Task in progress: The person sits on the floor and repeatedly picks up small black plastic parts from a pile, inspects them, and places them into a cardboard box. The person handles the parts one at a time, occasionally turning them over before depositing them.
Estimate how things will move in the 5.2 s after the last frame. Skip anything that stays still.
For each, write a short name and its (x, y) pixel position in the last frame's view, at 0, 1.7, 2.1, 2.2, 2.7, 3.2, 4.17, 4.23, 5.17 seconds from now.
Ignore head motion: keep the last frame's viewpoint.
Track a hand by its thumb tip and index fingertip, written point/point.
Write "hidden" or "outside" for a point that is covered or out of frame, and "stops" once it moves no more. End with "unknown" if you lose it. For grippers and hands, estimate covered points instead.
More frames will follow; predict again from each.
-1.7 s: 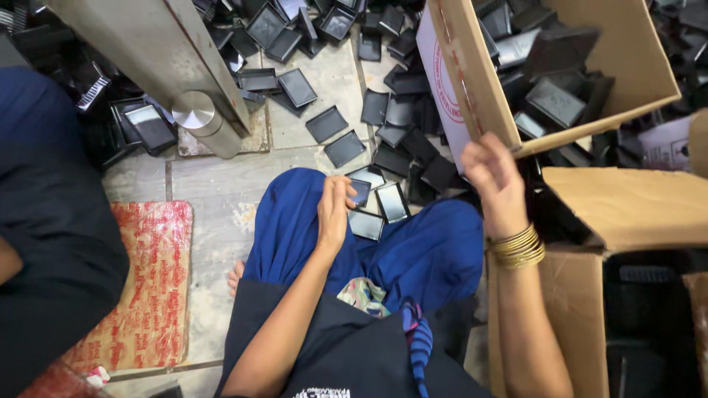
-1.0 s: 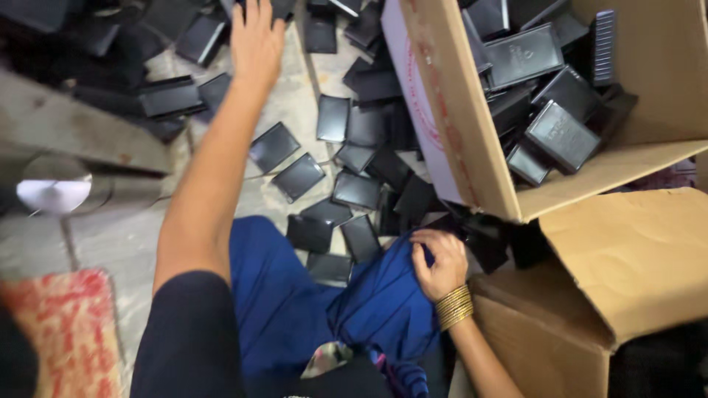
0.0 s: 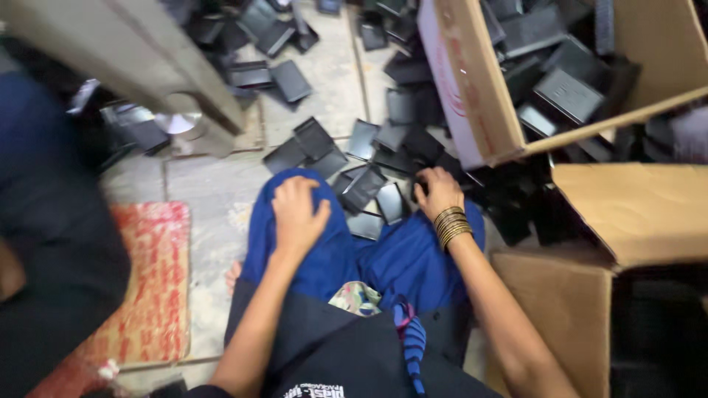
black plastic case base: (361, 188) hidden (425, 238) (412, 253) (386, 229) (381, 230) (569, 61) (569, 61) hidden
black plastic case lid: (421, 185) hidden (475, 267) (473, 277) (403, 234) (390, 231) (571, 54) (571, 54) hidden
right hand: (415, 187)/(417, 177) (423, 235)/(439, 211) (402, 251)/(421, 221) (403, 254)/(424, 223) (388, 252)/(409, 213) (383, 245)/(400, 210) (498, 167)/(526, 130) (475, 179)/(511, 143) (430, 209)/(433, 204)

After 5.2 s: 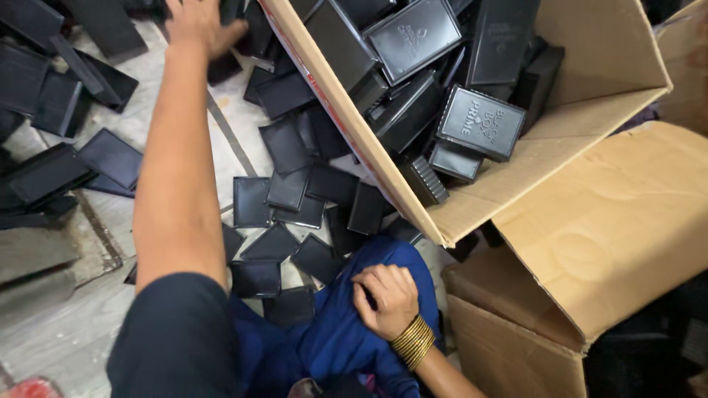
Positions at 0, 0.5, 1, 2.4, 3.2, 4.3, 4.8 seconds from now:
black plastic case base: hidden (251, 203) (204, 355) (279, 342) (289, 372) (233, 292) (219, 309)
black plastic case lid: hidden hidden (301, 254) (294, 347) (297, 363) (285, 274) hidden
right hand: (357, 287)/(357, 281) (356, 287)/(359, 284) (300, 264)/(298, 250) (293, 386)/(303, 317) (299, 389)/(299, 357) (298, 288)/(302, 265) (291, 301)/(275, 291)

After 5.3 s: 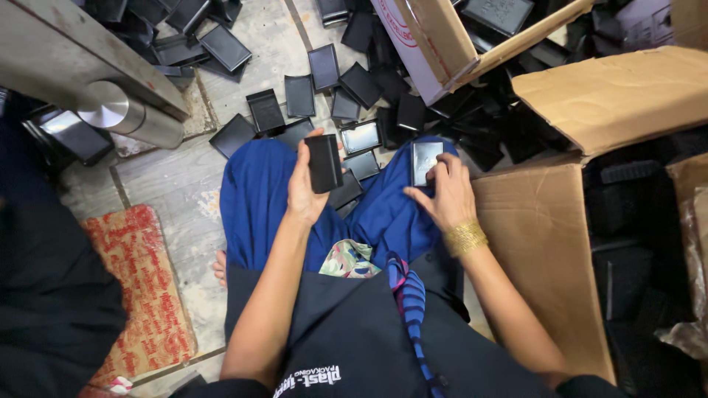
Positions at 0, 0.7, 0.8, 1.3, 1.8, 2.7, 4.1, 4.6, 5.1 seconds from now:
black plastic case base: (323, 163) (330, 165) (329, 166) (328, 167) (331, 187) hidden hidden hidden hidden
black plastic case lid: (426, 163) (344, 161) (342, 162) (340, 163) (338, 182) hidden hidden hidden hidden
black plastic case lid: hidden hidden hidden hidden hidden hidden outside (320, 91) (278, 170)
left hand: (301, 146)/(320, 131) (309, 148)/(324, 133) (310, 148)/(325, 133) (306, 150)/(322, 133) (314, 155)/(319, 153) (269, 155)/(294, 141) (296, 2)/outside (330, 117)/(299, 86) (286, 195)/(255, 185)
right hand: (409, 191)/(431, 175) (335, 193)/(346, 144) (334, 195)/(344, 146) (332, 198)/(340, 148) (347, 194)/(349, 165) (404, 147)/(400, 142) (397, 138)/(400, 137) (401, 143)/(404, 143) (381, 162)/(380, 152)

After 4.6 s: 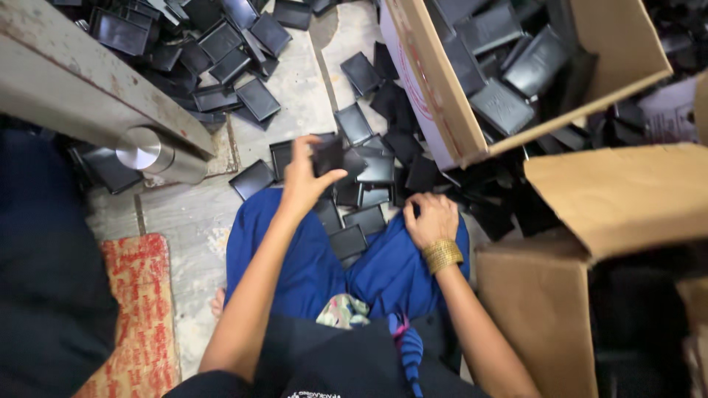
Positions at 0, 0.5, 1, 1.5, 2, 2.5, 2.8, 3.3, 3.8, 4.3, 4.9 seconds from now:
black plastic case lid: (329, 157) (277, 229) stops
black plastic case base: hidden hidden (262, 261) (344, 263) (350, 236) (346, 238) (341, 248) (344, 264) hidden hidden hidden
black plastic case lid: hidden (390, 213) (363, 219) (364, 251) (358, 230) (353, 235) (348, 245) (350, 260) hidden hidden hidden
black plastic case half: hidden hidden hidden hidden hidden hidden hidden hidden hidden (350, 118) (277, 293)
black plastic case lid: hidden hidden hidden hidden hidden hidden hidden hidden (372, 169) (372, 169) (365, 186)
left hand: (340, 174)/(314, 143) (285, 246)/(258, 231) (259, 256)/(267, 223) (325, 230)/(344, 219) (330, 226)/(347, 209) (330, 227)/(347, 208) (318, 234)/(335, 209) (333, 235)/(321, 250) (287, 192)/(282, 181) (358, 140)/(361, 134) (255, 291)/(253, 273)
right hand: (406, 205)/(410, 205) (386, 220)/(386, 209) (357, 232)/(364, 216) (378, 243)/(369, 223) (359, 254)/(370, 210) (348, 268)/(362, 218) (344, 275)/(352, 225) (350, 281)/(353, 262) (417, 204)/(419, 176) (405, 226)/(404, 222) (373, 204)/(370, 186)

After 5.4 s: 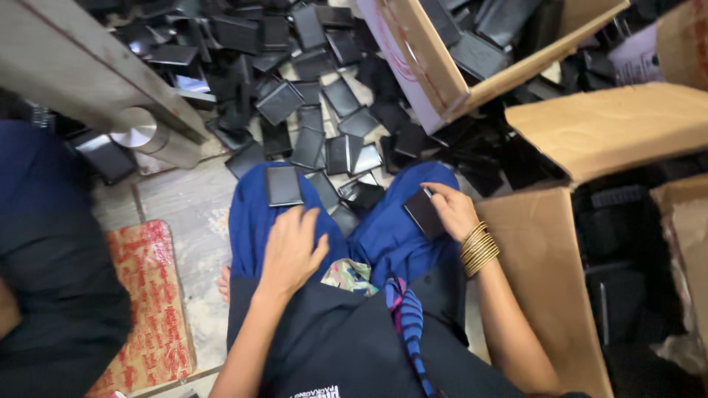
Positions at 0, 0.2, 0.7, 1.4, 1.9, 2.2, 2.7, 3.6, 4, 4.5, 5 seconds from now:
black plastic case lid: (283, 186) (283, 186) (283, 186) (283, 186) (283, 186) (283, 186) (283, 186) (283, 186) (281, 179) (303, 190) (316, 194)
black plastic case lid: (426, 212) (424, 211) (422, 190) (365, 191) (360, 192) (359, 192) (361, 197) hidden hidden hidden hidden
black plastic case base: (364, 197) (367, 196) (383, 202) (355, 196) (352, 193) (346, 201) (357, 201) hidden hidden hidden hidden
black plastic case base: hidden hidden hidden hidden hidden hidden hidden (226, 126) (236, 109) (274, 225) (310, 195)
left hand: (324, 237)/(314, 210) (361, 218)/(358, 194) (378, 194)/(378, 174) (332, 181)/(352, 156) (332, 180)/(348, 156) (326, 181)/(349, 157) (331, 175)/(342, 167) (246, 129)/(232, 115) (245, 125)/(235, 116) (284, 225)/(257, 205) (292, 177)/(307, 159)
right hand: (433, 194)/(426, 180) (426, 223)/(438, 194) (419, 206)/(426, 179) (363, 211)/(377, 168) (359, 217)/(371, 175) (357, 219)/(368, 177) (362, 219)/(374, 184) (371, 188)/(366, 167) (274, 204)/(300, 184) (310, 211)/(313, 182) (323, 219)/(325, 167)

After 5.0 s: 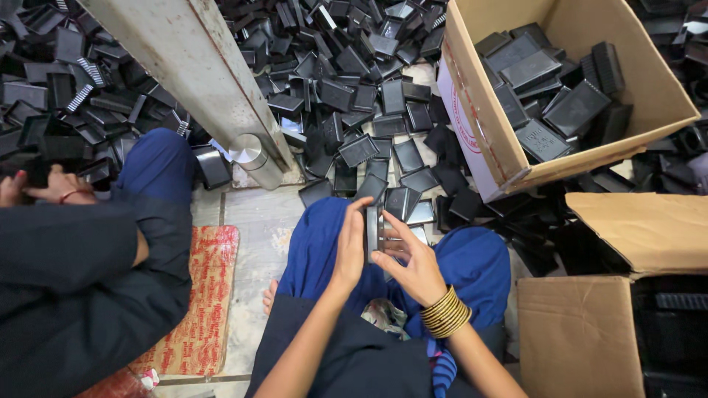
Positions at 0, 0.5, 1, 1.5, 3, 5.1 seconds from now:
black plastic case lid: (375, 233) (379, 240) (385, 258) (597, 79) hidden hidden
black plastic case base: (367, 234) (373, 243) (382, 264) (596, 83) hidden hidden
black plastic case base: (357, 150) (357, 150) (357, 150) (357, 151) (346, 230) (417, 257)
black plastic case lid: hidden hidden hidden hidden (411, 196) (416, 258)
left hand: (356, 215)/(371, 203) (345, 222)/(364, 204) (360, 214)/(368, 236) (360, 175)/(359, 156) (339, 220)/(343, 204) unknown
right hand: (374, 258)/(386, 212) (382, 263)/(393, 222) (386, 275)/(393, 258) (455, 232)/(455, 215) (397, 220)/(411, 197) (403, 287)/(423, 241)

